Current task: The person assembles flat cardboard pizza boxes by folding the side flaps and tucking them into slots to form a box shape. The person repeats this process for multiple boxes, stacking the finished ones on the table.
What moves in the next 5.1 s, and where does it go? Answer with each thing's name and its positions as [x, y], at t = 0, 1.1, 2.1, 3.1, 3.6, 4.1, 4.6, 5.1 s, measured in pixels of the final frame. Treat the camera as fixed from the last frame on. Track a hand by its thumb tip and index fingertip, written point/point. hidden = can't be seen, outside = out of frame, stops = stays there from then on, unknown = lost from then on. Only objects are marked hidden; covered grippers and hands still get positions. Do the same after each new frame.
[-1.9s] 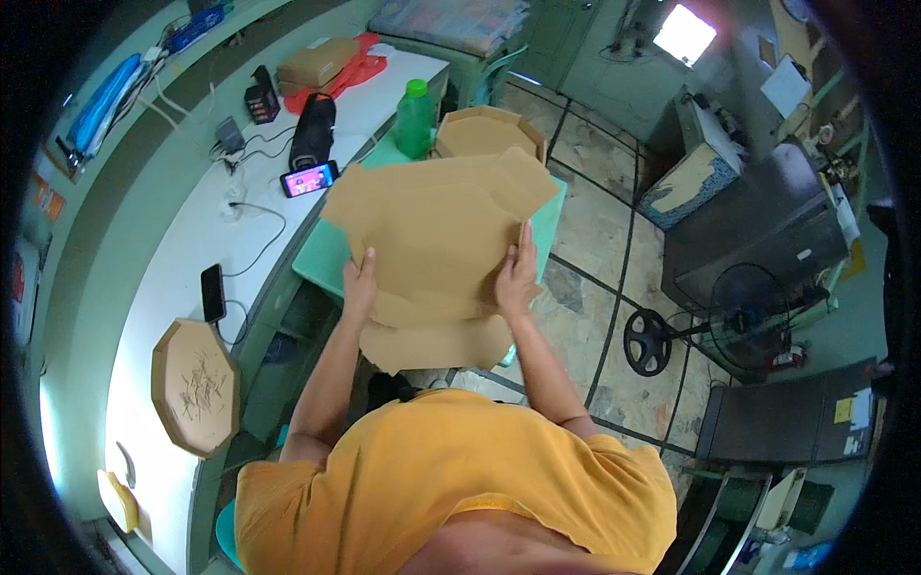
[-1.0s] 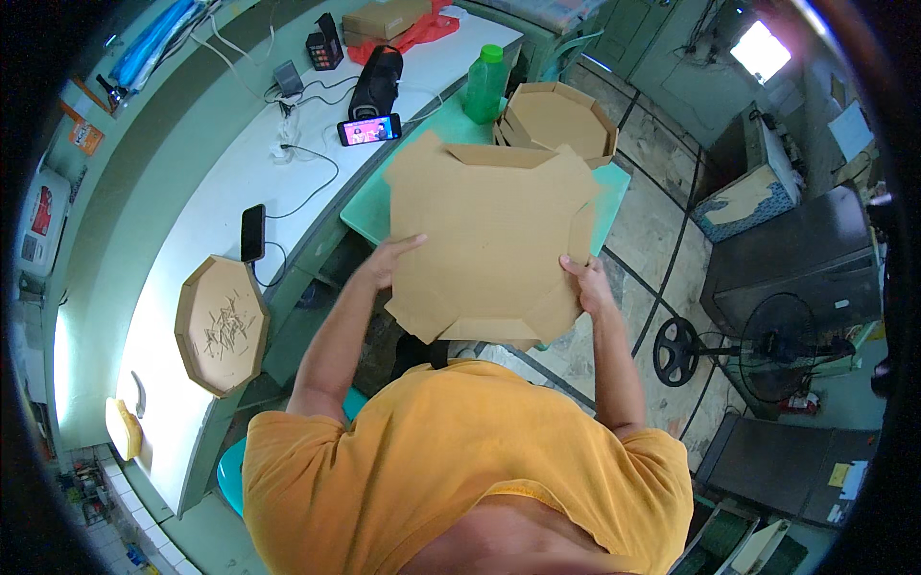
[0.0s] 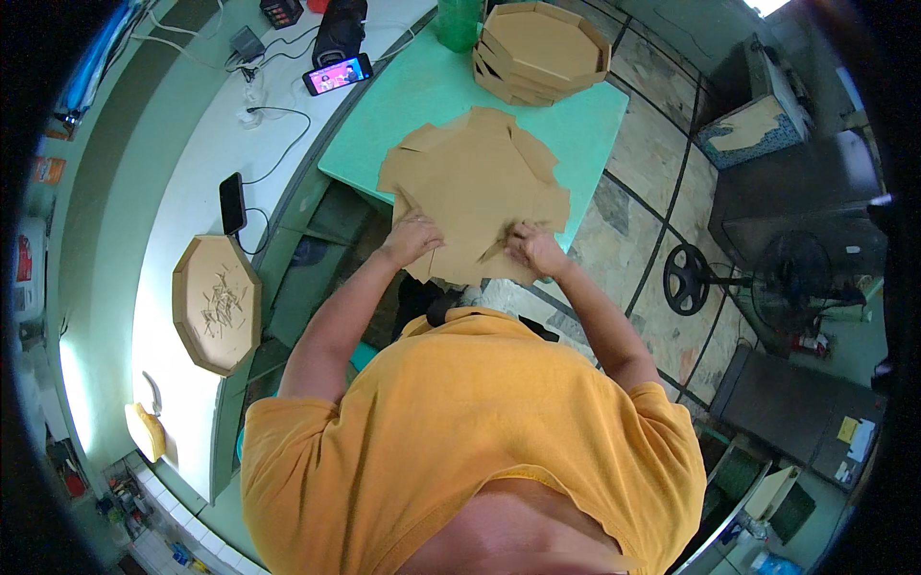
octagonal cardboard pizza box blank: [472, 194] [474, 185] [476, 182] [452, 179] [466, 181] [460, 191] [482, 190] [475, 187]
left hand: [435, 248]/[440, 239] [450, 233]/[449, 230] [458, 239]/[457, 229] [399, 225]/[397, 215] [399, 211]/[396, 205] [379, 222]/[385, 215] [216, 275]/[203, 278] [438, 244]/[442, 233]
right hand: [510, 253]/[509, 242] [494, 272]/[502, 225] [490, 244]/[493, 235] [515, 190]/[516, 177] [521, 202]/[514, 199] [507, 213]/[503, 215] [522, 216]/[512, 221] [516, 243]/[510, 231]

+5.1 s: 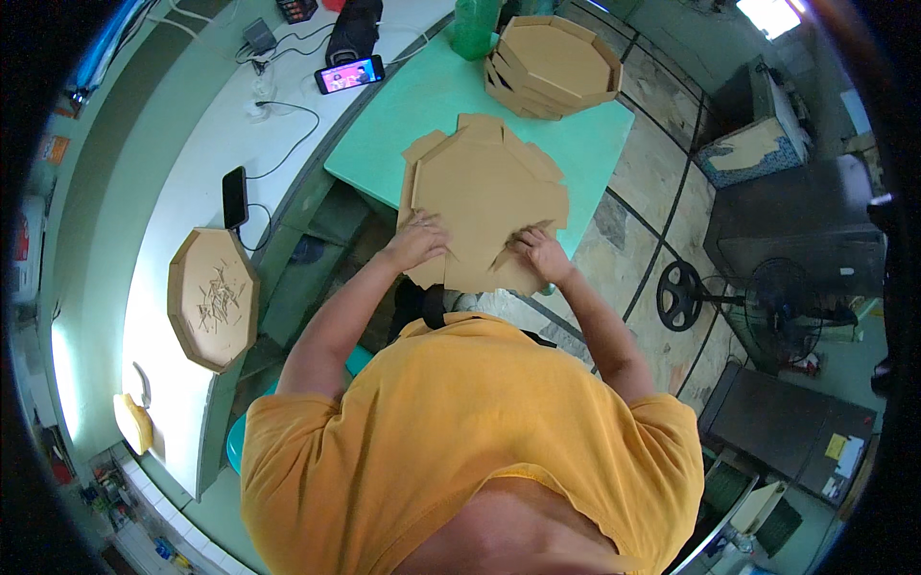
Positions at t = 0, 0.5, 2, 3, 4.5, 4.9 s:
octagonal cardboard pizza box blank: [481, 197] [481, 195] [480, 191] [459, 173] [481, 199] [476, 204]
left hand: [441, 251]/[445, 241] [452, 251]/[448, 247] [454, 251]/[452, 241] [399, 208]/[400, 201] [218, 253]/[210, 249] [364, 229]/[367, 220]
right hand: [518, 255]/[513, 242] [500, 247]/[498, 236] [487, 253]/[489, 245] [523, 192]/[542, 166] [517, 226]/[507, 227] [519, 260]/[519, 249]

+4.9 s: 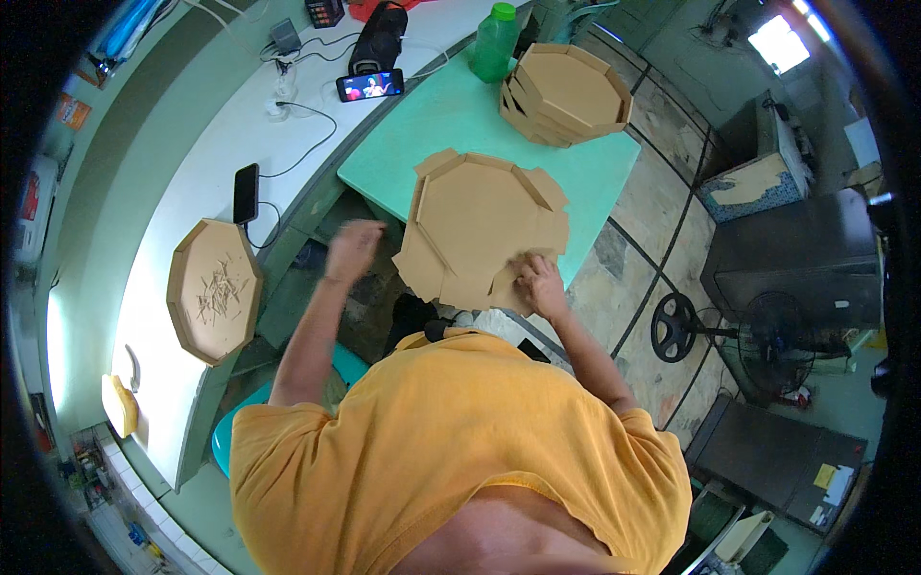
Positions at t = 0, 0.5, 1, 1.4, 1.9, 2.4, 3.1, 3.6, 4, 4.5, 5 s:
octagonal cardboard pizza box blank: [482, 223] [481, 214] [475, 214] [479, 209] [478, 211] [473, 182] [459, 187] [467, 196] [474, 199] [475, 203] [474, 216]
left hand: [372, 237]/[376, 229] [443, 264]/[442, 258] [449, 267]/[451, 256] [452, 259]/[448, 248] [458, 269]/[455, 256] [447, 251]/[435, 243] [410, 223]/[410, 211] [423, 217]/[421, 205] [405, 202]/[413, 208] [266, 243]/[268, 238] [418, 242]/[421, 234]
right hand: [520, 281]/[520, 270] [499, 258]/[500, 251] [487, 309]/[494, 255] [492, 261]/[500, 254] [485, 273]/[491, 265] [476, 257]/[476, 250] [517, 212]/[546, 178] [516, 218]/[528, 195] [535, 217]/[538, 206] [534, 218]/[529, 216] [511, 268]/[503, 248]

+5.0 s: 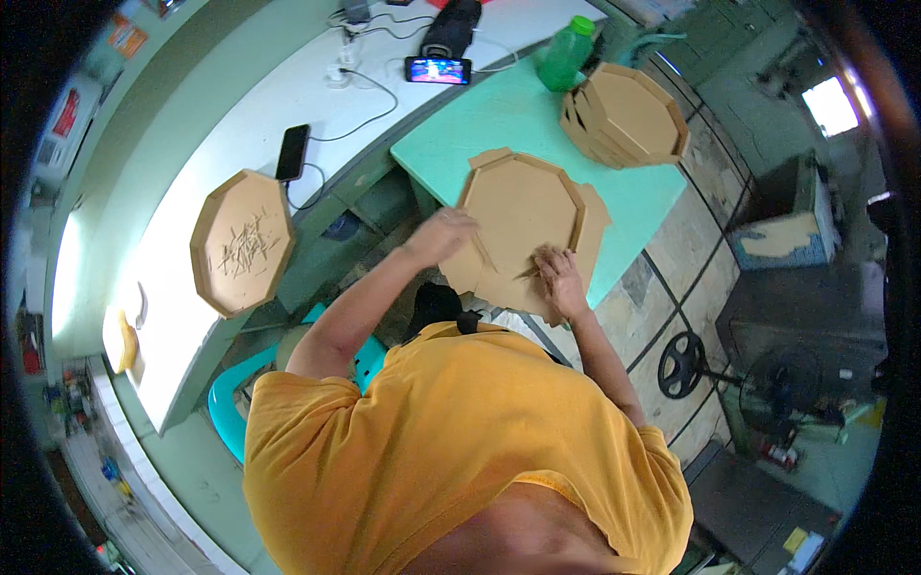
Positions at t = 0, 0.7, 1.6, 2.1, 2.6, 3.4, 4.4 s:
octagonal cardboard pizza box blank: [521, 218] [534, 217] [535, 210] [531, 203] [504, 180] [543, 198] [520, 209]
left hand: [462, 233]/[466, 225] [488, 263]/[488, 255] [496, 257]/[496, 244] [494, 258]/[492, 251] [472, 229]/[475, 227] [472, 217]/[471, 203] [426, 217]/[436, 214]
right hand: [546, 277]/[542, 256] [532, 275]/[534, 262] [526, 260]/[532, 257] [519, 267]/[526, 264] [489, 260]/[493, 238] [573, 257]/[585, 238] [558, 255]/[556, 256]

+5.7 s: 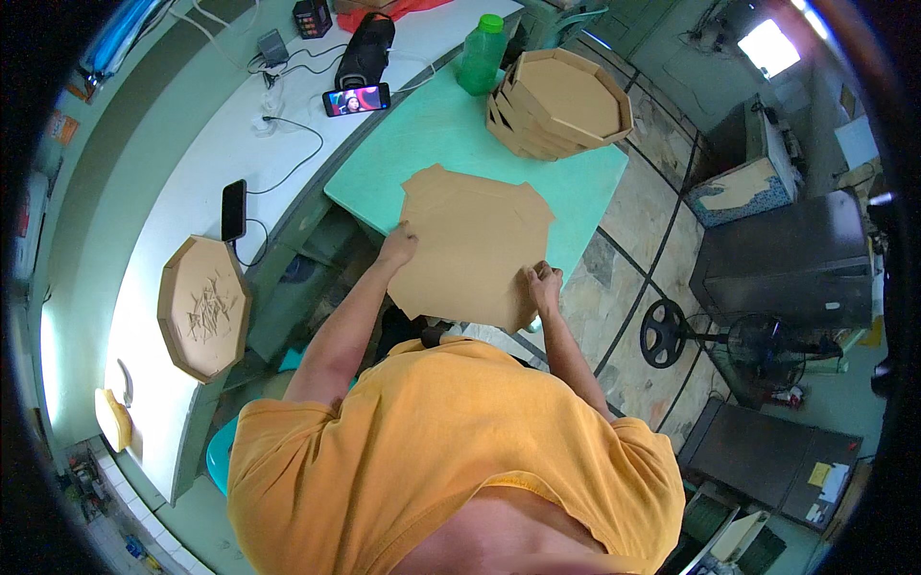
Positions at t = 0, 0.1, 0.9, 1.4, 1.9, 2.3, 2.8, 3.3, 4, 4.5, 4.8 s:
octagonal cardboard pizza box blank: [469, 247] [469, 246] [498, 230] [472, 203] [615, 214] [499, 218] [479, 244] [471, 232] [476, 223] stops
flat cardboard pizza box blank: hidden hidden [396, 234] [396, 234] [458, 253] hidden hidden hidden hidden hidden hidden
left hand: [413, 236]/[404, 220] [414, 235]/[405, 219] [452, 226]/[436, 207] [438, 206]/[412, 160] [382, 281]/[383, 281] [391, 202]/[422, 209] [424, 228]/[430, 224] [426, 241]/[410, 230] [449, 274]/[446, 268] stops
right hand: [532, 269]/[542, 262] [534, 266]/[540, 262] [567, 240]/[584, 230] [554, 235]/[588, 200] [672, 266]/[671, 256] [574, 255]/[576, 242] [554, 252]/[560, 236] [515, 259]/[519, 233] [507, 270]/[503, 263] [491, 313]/[501, 268] [492, 283]/[505, 270]

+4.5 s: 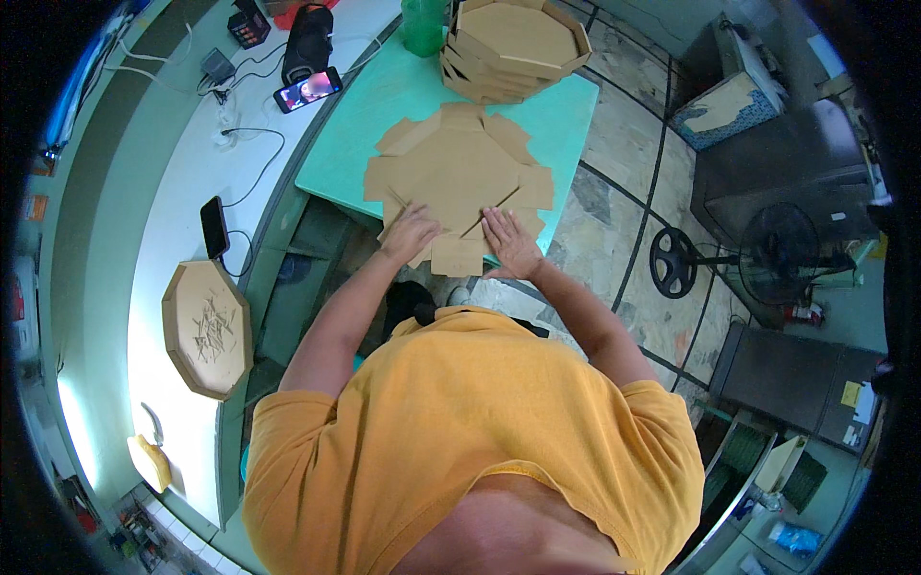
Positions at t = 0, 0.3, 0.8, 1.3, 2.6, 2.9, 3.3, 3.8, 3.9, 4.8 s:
octagonal cardboard pizza box blank: [458, 181] [456, 180] [457, 182] [447, 182] [432, 201] [434, 208] [432, 210] [431, 209] [442, 205] [442, 184]
left hand: [438, 234]/[438, 227] [435, 237]/[433, 227] [444, 240]/[442, 229] [433, 241]/[430, 233] [377, 245]/[371, 234] [365, 231]/[370, 230] [353, 235]/[359, 232] [329, 243]/[332, 241] [295, 251]/[298, 248] [409, 239]/[423, 222]
right hand: [487, 268]/[486, 220] [481, 237]/[491, 221] [477, 242]/[481, 228] [469, 241]/[471, 233] [476, 212]/[473, 205] [482, 215]/[480, 210] [477, 218]/[475, 216] [481, 220]/[478, 218] [486, 223]/[483, 221] [504, 225]/[494, 209]

